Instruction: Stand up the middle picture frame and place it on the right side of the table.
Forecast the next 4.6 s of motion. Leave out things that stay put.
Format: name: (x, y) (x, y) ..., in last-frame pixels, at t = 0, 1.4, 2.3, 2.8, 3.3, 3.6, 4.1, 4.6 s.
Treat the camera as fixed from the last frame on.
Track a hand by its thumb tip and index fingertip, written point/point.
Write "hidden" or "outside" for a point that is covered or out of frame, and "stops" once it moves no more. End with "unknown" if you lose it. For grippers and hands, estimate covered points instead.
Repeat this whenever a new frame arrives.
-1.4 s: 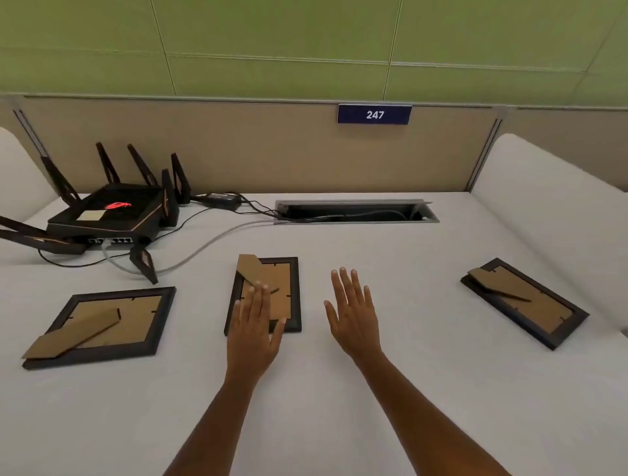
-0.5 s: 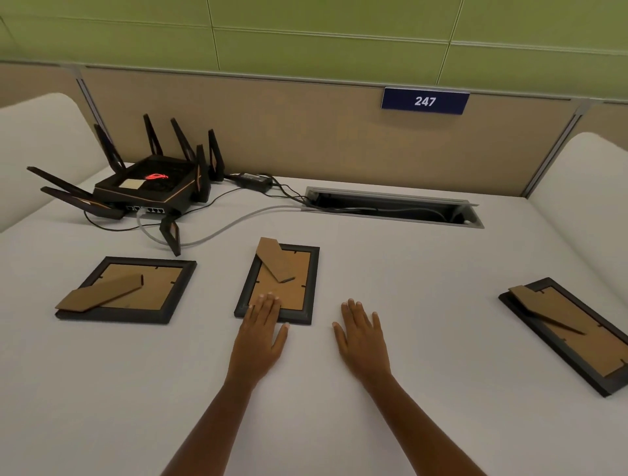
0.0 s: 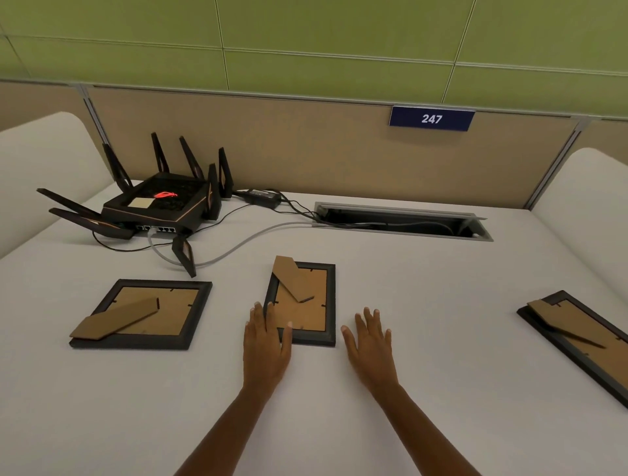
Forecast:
picture frame with flower print: (301, 301) (306, 277) (319, 278) (323, 277) (332, 266) (335, 271) (334, 277) (327, 275)
left hand: (290, 320)/(268, 303) (272, 270)/(274, 272) (247, 250)/(282, 270) (258, 267)/(288, 277) (294, 293)/(299, 287) (294, 298)/(298, 291) (296, 309)/(299, 301) (256, 300)/(249, 277)
right hand: (344, 329)/(357, 309) (337, 291)/(339, 275) (353, 264)/(344, 263) (355, 264)/(348, 264) (359, 253)/(354, 251) (363, 259)/(357, 257) (358, 265)/(357, 262) (353, 237)/(360, 221)

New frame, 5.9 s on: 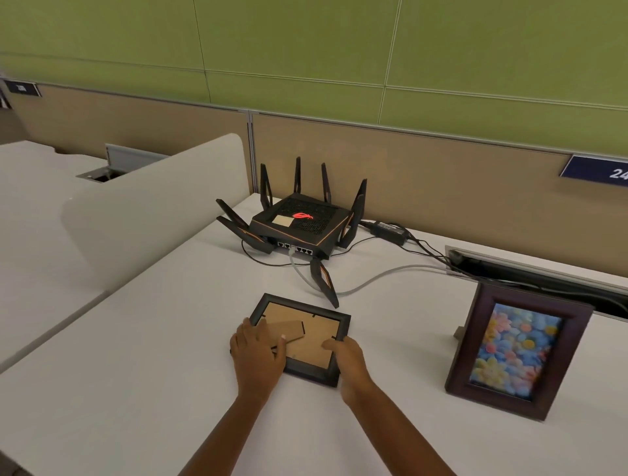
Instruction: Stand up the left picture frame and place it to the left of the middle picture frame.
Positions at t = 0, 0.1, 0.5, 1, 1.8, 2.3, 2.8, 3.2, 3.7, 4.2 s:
picture frame with donut print: (298, 337) (298, 337) (299, 333) (281, 322) (337, 291) (365, 302) (381, 306) (388, 310) stops
left hand: (281, 337)/(260, 322) (283, 337)/(261, 325) (278, 327)/(266, 323) (262, 358)/(267, 329) (307, 284)/(311, 279) (316, 280)/(345, 289) (334, 278)/(366, 289) (345, 282)/(373, 296) (350, 287)/(376, 302) (344, 302)/(365, 308)
right hand: (321, 347)/(338, 338) (326, 345)/(331, 343) (334, 333)/(334, 336) (314, 316)/(310, 320) (366, 296)/(362, 290) (393, 307)/(390, 302) (408, 314)/(408, 305) (412, 319)/(413, 312) (416, 320)/(418, 314) (407, 332)/(418, 329)

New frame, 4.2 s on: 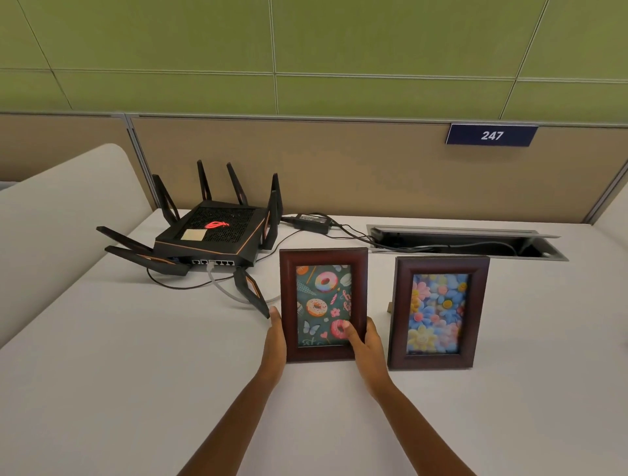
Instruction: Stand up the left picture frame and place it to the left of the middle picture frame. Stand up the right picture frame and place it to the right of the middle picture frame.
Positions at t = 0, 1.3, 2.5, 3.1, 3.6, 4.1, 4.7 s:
picture frame with Happy Birthday print: hidden outside outside outside outside outside (605, 316)
left hand: (274, 310)/(299, 308) (338, 377)/(314, 362) outside outside outside outside (595, 314)/(594, 305)
right hand: (342, 323)/(353, 315) (390, 407)/(393, 362) outside outside outside outside outside

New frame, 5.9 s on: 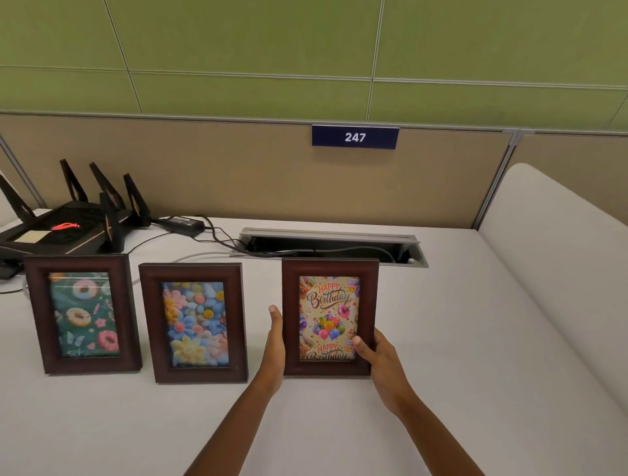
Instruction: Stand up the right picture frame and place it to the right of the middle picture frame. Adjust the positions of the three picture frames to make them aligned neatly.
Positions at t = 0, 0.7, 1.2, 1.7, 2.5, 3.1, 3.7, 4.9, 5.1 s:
picture frame with donut print: (84, 314) (84, 314) (84, 314) (84, 314) (84, 314) (107, 312) (67, 318) outside outside
left hand: (275, 309)/(301, 306) (276, 337)/(288, 327) (292, 385)/(276, 360) (243, 390)/(247, 367) (32, 327)/(8, 293) (48, 354)/(53, 332) (6, 309)/(32, 311) outside outside
right hand: (352, 336)/(351, 322) (354, 361)/(366, 338) (370, 390)/(385, 366) (296, 370)/(314, 338) (64, 337)/(96, 300) (115, 355)/(149, 332) (100, 351)/(114, 336) outside outside

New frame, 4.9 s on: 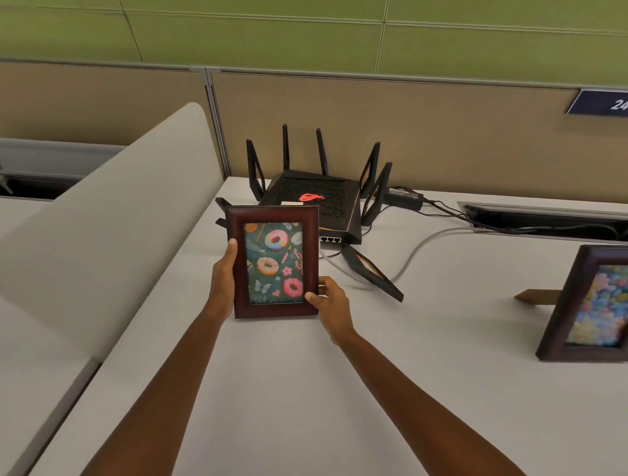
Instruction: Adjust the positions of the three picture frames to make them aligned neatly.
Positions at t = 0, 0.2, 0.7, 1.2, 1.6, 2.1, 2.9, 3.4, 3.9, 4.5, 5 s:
picture frame with flower print: (601, 305) (601, 305) (601, 305) (601, 305) (601, 305) (601, 305) (592, 303) (575, 276) (549, 233) stops
left hand: (236, 241)/(261, 246) (232, 239)/(255, 243) (230, 251)/(238, 253) (299, 280)/(275, 255) (410, 290)/(390, 260) (541, 305)/(514, 277) (539, 282)/(545, 288) (518, 254)/(546, 261) (504, 213)/(519, 217) (498, 226)/(502, 232) (509, 284)/(482, 266)
right hand: (309, 289)/(311, 281) (304, 286)/(307, 277) (302, 293)/(309, 279) (325, 301)/(341, 280) (439, 282)/(446, 252) outside (610, 328)/(595, 313) (578, 300)/(579, 283) (553, 253)/(548, 242) (545, 260)/(546, 251) (555, 288)/(578, 275)

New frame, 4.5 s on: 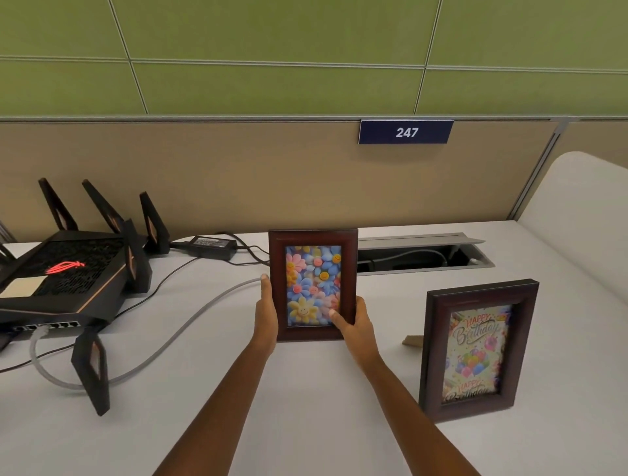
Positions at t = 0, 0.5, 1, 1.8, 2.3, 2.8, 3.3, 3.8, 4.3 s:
picture frame with Happy Birthday print: (477, 351) (477, 351) (477, 351) (477, 351) (477, 351) (459, 345) (461, 335) (538, 288) (540, 267)
left hand: (266, 280)/(289, 281) (281, 348)/(259, 328) (280, 415)/(274, 417) (315, 435)/(291, 397) (432, 388)/(411, 361) (443, 389)/(417, 364) (442, 374)/(415, 349) (503, 323)/(489, 309) (508, 299)/(496, 288)
right hand: (329, 309)/(339, 296) (335, 344)/(364, 322) (329, 408)/(339, 372) (369, 457)/(358, 418) (554, 385)/(548, 358) (498, 374)/(478, 365) (483, 365)/(474, 342) (551, 315)/(543, 294) (549, 290)/(541, 273)

